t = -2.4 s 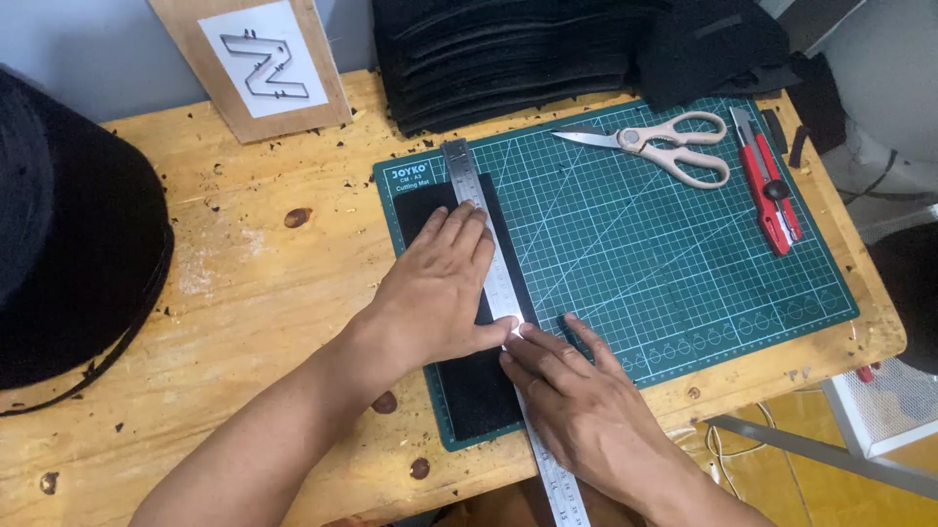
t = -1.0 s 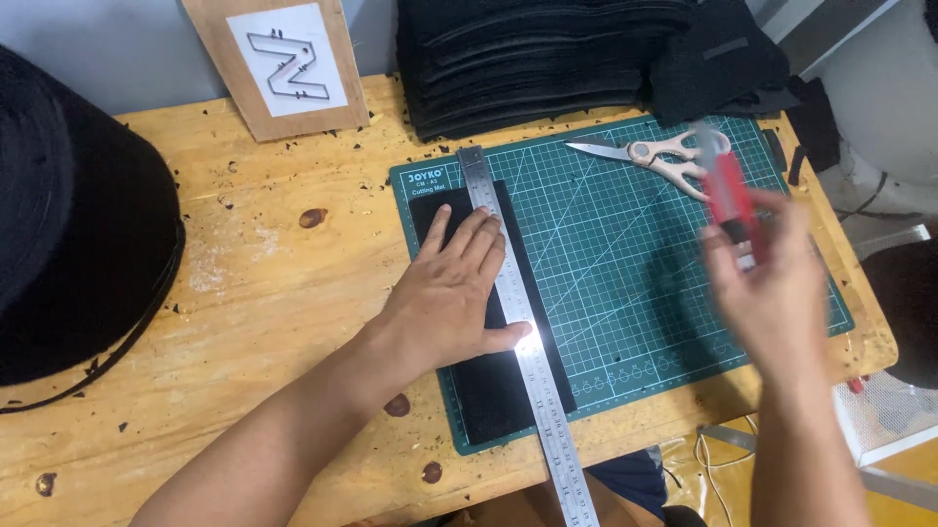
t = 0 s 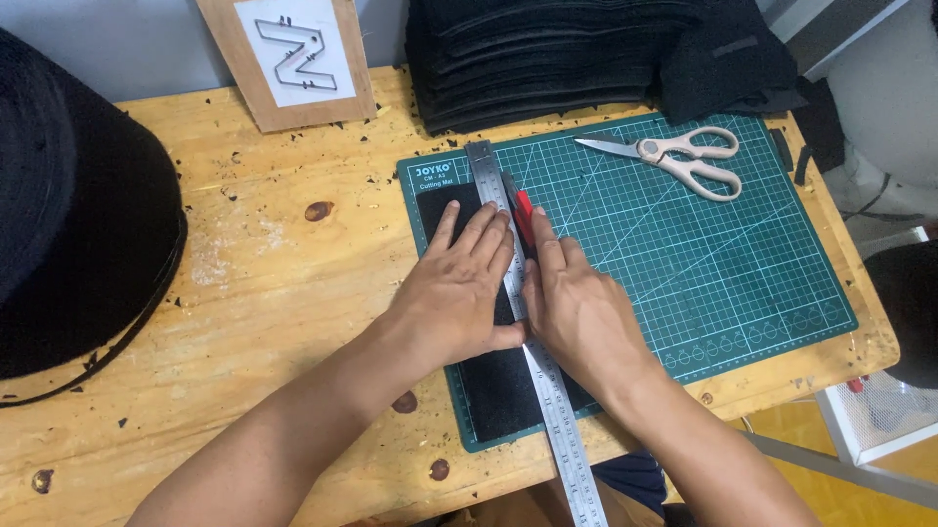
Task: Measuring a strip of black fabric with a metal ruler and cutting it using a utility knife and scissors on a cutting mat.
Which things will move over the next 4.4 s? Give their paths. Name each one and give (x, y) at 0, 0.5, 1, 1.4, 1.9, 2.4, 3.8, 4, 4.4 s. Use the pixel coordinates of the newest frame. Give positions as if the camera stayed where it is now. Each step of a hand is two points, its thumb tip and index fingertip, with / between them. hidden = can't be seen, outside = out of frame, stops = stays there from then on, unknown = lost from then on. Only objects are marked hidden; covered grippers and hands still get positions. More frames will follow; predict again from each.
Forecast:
red utility knife: (525, 220) (524, 217) (521, 211) (521, 212) (522, 216) (533, 246) (520, 211) (520, 214) (525, 232)
left hand: (532, 339)/(509, 238) (529, 341)/(509, 240) (531, 346)/(509, 237) (529, 344)/(510, 237) (539, 330)/(524, 224) stops
right hand: (535, 273)/(539, 215) (531, 269)/(536, 210) (527, 273)/(528, 211) (528, 272)/(530, 208) (519, 278)/(532, 215) (531, 308)/(535, 245) (519, 273)/(527, 204) (520, 275)/(529, 208) (525, 295)/(533, 229)

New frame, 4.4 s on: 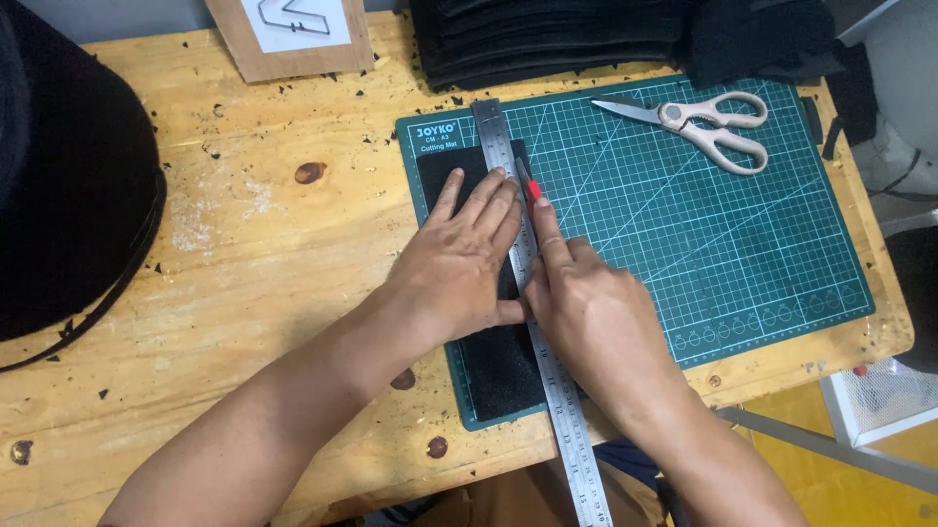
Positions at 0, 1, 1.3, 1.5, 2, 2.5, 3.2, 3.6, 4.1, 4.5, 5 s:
red utility knife: (535, 202) (552, 256) (569, 259) (552, 222) (545, 220) (545, 221) (551, 256) (560, 280) (567, 257) (552, 250) (557, 270)
right hand: (532, 270)/(544, 199) (544, 333)/(562, 253) (567, 318)/(587, 235) (550, 282)/(570, 209) (541, 281)/(559, 209) (544, 285)/(553, 215) (547, 327)/(558, 248) (556, 358)/(567, 277) (568, 319)/(587, 237) (549, 310)/(565, 234) (556, 340)/(564, 264)

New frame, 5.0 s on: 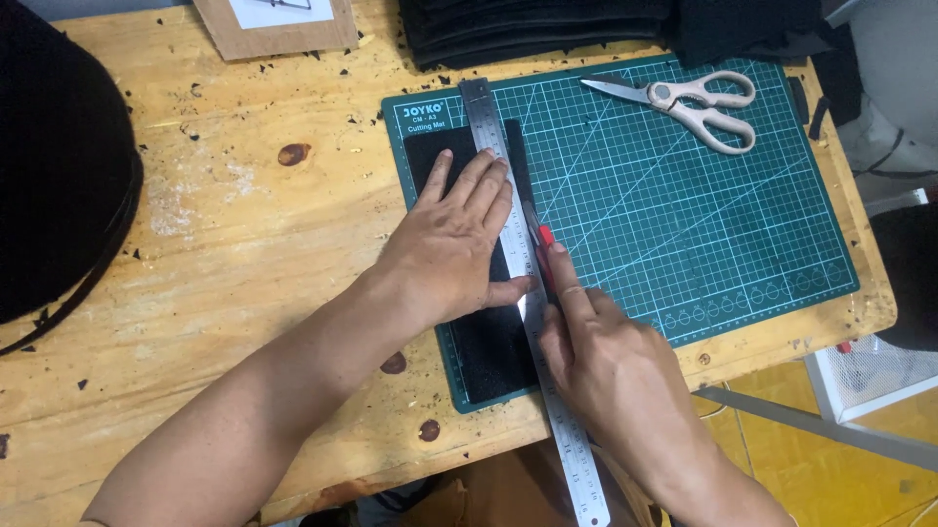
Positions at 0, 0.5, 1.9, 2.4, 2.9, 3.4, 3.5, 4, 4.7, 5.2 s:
red utility knife: (547, 249) (557, 285) (550, 258) (558, 291) (572, 339) (569, 399) (567, 401) (570, 407) stops
left hand: (538, 288)/(514, 180) (540, 286)/(513, 177) (539, 286)/(513, 179) (541, 288)/(513, 177) (537, 283)/(511, 177) (535, 285)/(509, 179) (536, 285)/(510, 176) (536, 283)/(513, 202) (536, 286)/(520, 234) (560, 362)/(523, 244)
right hand: (546, 319)/(553, 242) (555, 365)/(564, 283) (551, 326)/(560, 250) (554, 371)/(565, 289) (571, 425)/(582, 343) (572, 461)/(607, 396) (567, 462)/(606, 397) (566, 459)/(619, 404) (567, 460)/(630, 416) (573, 460)/(637, 410)

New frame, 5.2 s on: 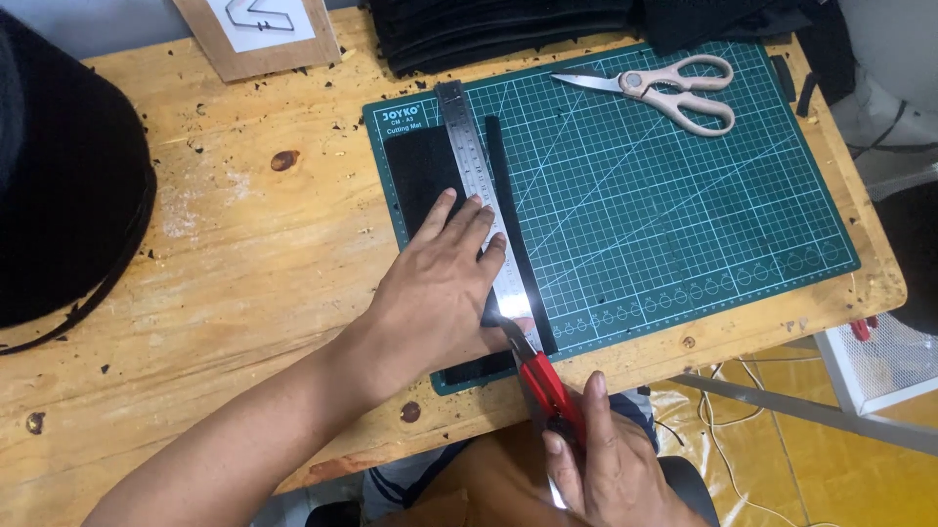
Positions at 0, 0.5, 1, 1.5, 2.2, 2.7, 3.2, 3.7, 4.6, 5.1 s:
red utility knife: (547, 388) (553, 385) (571, 384) (569, 300) (537, 279) (532, 275) (539, 295) (551, 330) (574, 406) (580, 376)
left hand: (536, 347)/(502, 236) (538, 363)/(504, 235) (542, 369)/(510, 236) (542, 371)/(506, 235) (537, 373)/(508, 238) (543, 372)/(508, 236) stops
right hand: (550, 442)/(603, 388) (556, 445)/(610, 380) (577, 440)/(632, 371) (566, 374)/(598, 298) (537, 349)/(548, 275) (534, 346)/(538, 273) (536, 377)/(544, 292) (554, 418)/(561, 337) (578, 481)/(583, 415) (583, 452)/(597, 373)

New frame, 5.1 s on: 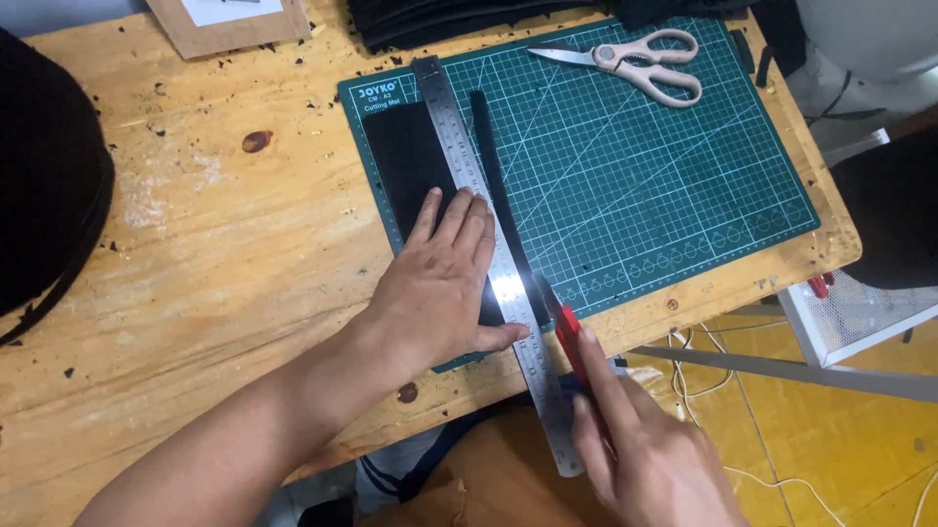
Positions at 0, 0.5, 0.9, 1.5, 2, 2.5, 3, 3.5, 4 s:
red utility knife: (572, 341) (543, 302) (541, 302) (552, 328) (571, 382) (573, 334) (533, 270) (528, 266) (544, 270)
right hand: (579, 414)/(589, 336) (550, 376)/(556, 299) (547, 378)/(556, 301) (559, 408)/(561, 330) (575, 459)/(580, 386) (582, 408)/(588, 328) (538, 336)/(542, 261) (534, 333)/(535, 259) (549, 338)/(558, 259)

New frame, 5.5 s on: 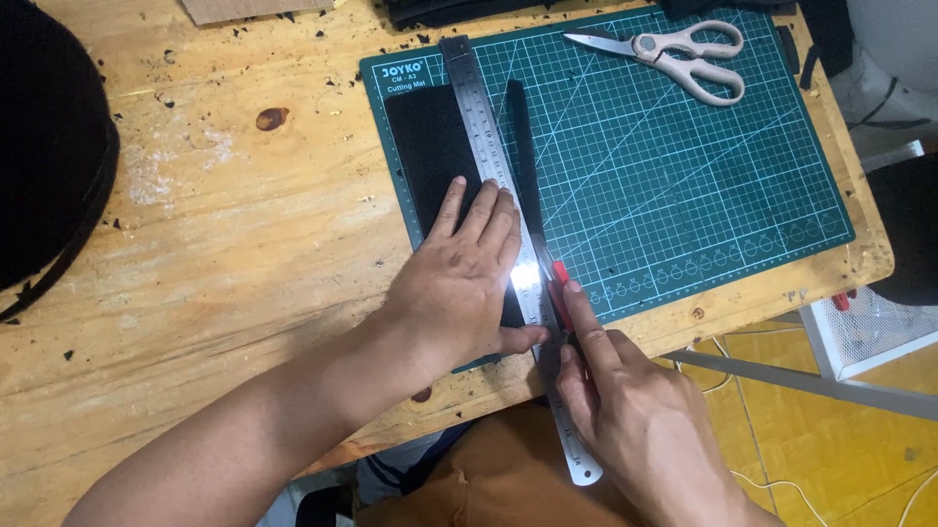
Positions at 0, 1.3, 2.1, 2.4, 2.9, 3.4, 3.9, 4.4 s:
red utility knife: (561, 290) (594, 394) (571, 309) (569, 307) (594, 372) (569, 292) (566, 294) (582, 340)
right hand: (562, 365)/(570, 284) (596, 474)/(609, 402) (574, 386)/(588, 307) (573, 385)/(583, 307) (603, 442)/(606, 367) (572, 366)/(584, 288) (563, 370)/(572, 290) (584, 423)/(590, 343)

